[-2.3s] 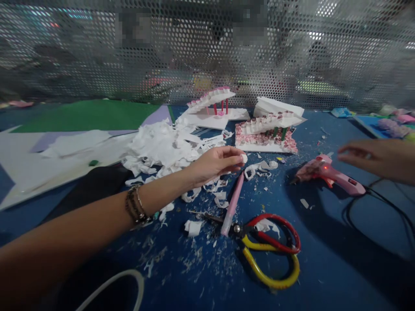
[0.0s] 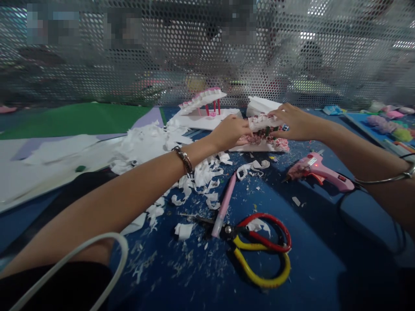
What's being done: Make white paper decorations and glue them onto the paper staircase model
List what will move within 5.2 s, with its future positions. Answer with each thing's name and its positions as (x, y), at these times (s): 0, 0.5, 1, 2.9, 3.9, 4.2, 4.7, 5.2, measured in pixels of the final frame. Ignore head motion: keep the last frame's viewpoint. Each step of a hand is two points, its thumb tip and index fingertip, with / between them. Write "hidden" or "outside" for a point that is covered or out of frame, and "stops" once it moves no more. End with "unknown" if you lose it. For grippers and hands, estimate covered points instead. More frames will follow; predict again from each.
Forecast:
long white tissue paper strip: hidden hidden hidden hidden hidden hidden (203, 144) (190, 171)
left hand: (247, 142)/(249, 138) (243, 142)/(246, 143) (218, 134)/(219, 119) (203, 241)/(214, 234) (207, 247)/(215, 241) (206, 248)/(216, 240) (207, 246)/(216, 240) (192, 199)/(180, 163)

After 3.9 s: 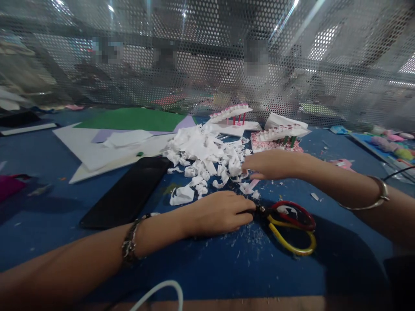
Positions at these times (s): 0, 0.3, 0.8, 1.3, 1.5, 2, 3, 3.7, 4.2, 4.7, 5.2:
long white tissue paper strip: hidden hidden (239, 143) (235, 159) (230, 163) (238, 171) (238, 156) (238, 143) (248, 166) (241, 209) (237, 210)
left hand: (245, 220)/(249, 218) (244, 221)/(250, 218) (244, 220)/(250, 218) (238, 179)/(228, 153) (234, 171)/(228, 151) (230, 167)/(227, 148) (222, 149)/(218, 153) (209, 133)/(208, 134) (226, 160)/(228, 153) (230, 244)/(231, 234) (228, 230)/(225, 233)
right hand: (251, 176)/(246, 175) (232, 161)/(221, 159) (246, 146)/(254, 149) (242, 173)/(243, 165) (242, 181)/(236, 170) (254, 186)/(244, 175) (259, 159)/(275, 167) (268, 152)/(274, 169) (262, 179)/(257, 147) (241, 249)/(241, 236) (239, 231)/(238, 230)

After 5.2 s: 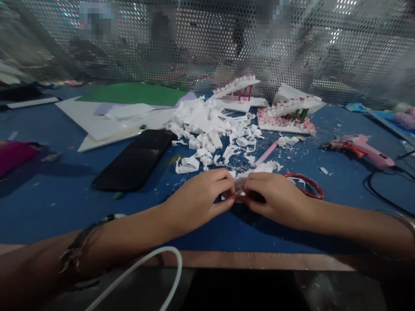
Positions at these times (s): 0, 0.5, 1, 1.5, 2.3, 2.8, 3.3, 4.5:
long white tissue paper strip: (243, 180) (244, 181) (251, 175) (253, 173) (253, 172) (253, 174) (253, 172) (282, 168)
left hand: (233, 197)/(231, 200) (231, 200)/(234, 195) (240, 207)/(238, 206) (243, 196)/(242, 197) (241, 201)/(242, 195) (239, 203)/(239, 200) (239, 196)/(236, 196) (286, 155)/(283, 152)
right hand: (245, 198)/(243, 198) (246, 206)/(238, 196) (253, 207)/(254, 205) (249, 206)/(249, 201) (253, 204)/(247, 200) (249, 206)/(250, 208) (246, 199)/(251, 200) (295, 159)/(290, 153)

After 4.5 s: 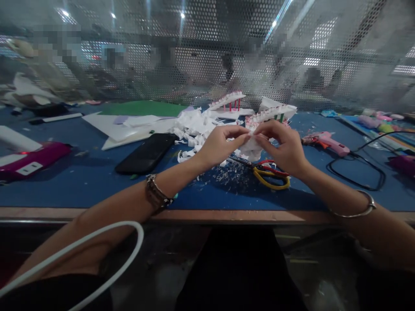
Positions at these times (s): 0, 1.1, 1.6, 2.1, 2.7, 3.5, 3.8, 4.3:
long white tissue paper strip: (252, 147) (253, 152) (251, 149) (254, 152) (254, 154) (256, 158) (257, 162) (260, 167)
left hand: (252, 136)/(253, 138) (247, 140)/(249, 139) (250, 142)/(250, 143) (249, 141)/(252, 141) (249, 138)/(247, 138) (253, 143)/(257, 135) (253, 146)/(258, 135) (256, 144)/(256, 125)
right hand: (258, 138)/(254, 135) (254, 142)/(248, 142) (253, 142)/(252, 143) (252, 140)/(252, 138) (250, 140)/(251, 142) (252, 141)/(254, 140) (252, 140)/(255, 139) (252, 140)/(256, 136)

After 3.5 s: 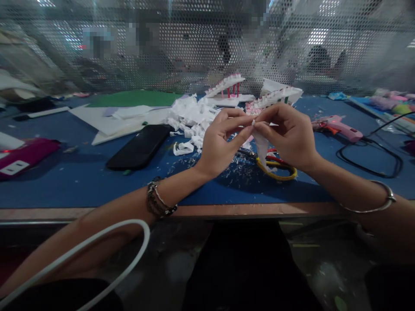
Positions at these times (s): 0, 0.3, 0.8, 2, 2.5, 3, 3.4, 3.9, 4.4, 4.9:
long white tissue paper strip: (261, 146) (261, 151) (265, 157) (265, 151) (265, 150) (261, 150) (256, 141) (260, 141) (262, 148) (243, 144)
left hand: (256, 129)/(261, 119) (257, 132)/(262, 119) (260, 130)/(259, 107) (254, 126)/(255, 125) (261, 131)/(258, 128) (256, 130)/(254, 127) (252, 128)/(249, 125) (253, 129)/(252, 125) (255, 128)/(250, 114) (250, 124)/(248, 121)
right hand: (255, 126)/(257, 125) (256, 126)/(259, 124) (255, 126)/(260, 120) (259, 131)/(249, 130) (257, 126)/(256, 128) (258, 120)/(257, 122) (253, 132)/(253, 114) (256, 126)/(257, 125) (255, 119)/(257, 128) (253, 126)/(258, 130)

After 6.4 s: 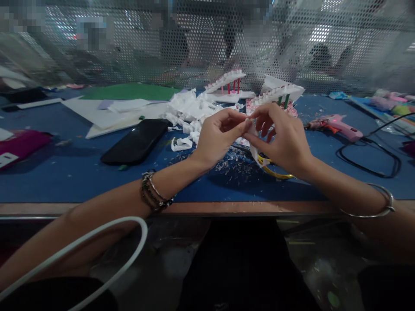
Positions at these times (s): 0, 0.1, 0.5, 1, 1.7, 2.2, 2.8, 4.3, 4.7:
long white tissue paper strip: (255, 147) (256, 136) (260, 134) (257, 141) (257, 139) (259, 139) (263, 140) (265, 149) (258, 138)
left hand: (253, 123)/(248, 122) (253, 122)/(247, 122) (255, 123)/(248, 122) (256, 125)/(247, 126) (256, 125)/(248, 128) stops
right hand: (248, 136)/(251, 120) (251, 132)/(252, 120) (261, 120)/(255, 117) (252, 127)/(253, 127) (258, 125)/(256, 125) (258, 132)/(252, 132) (257, 125)/(261, 128) (251, 135)/(255, 121) (260, 128)/(252, 129)

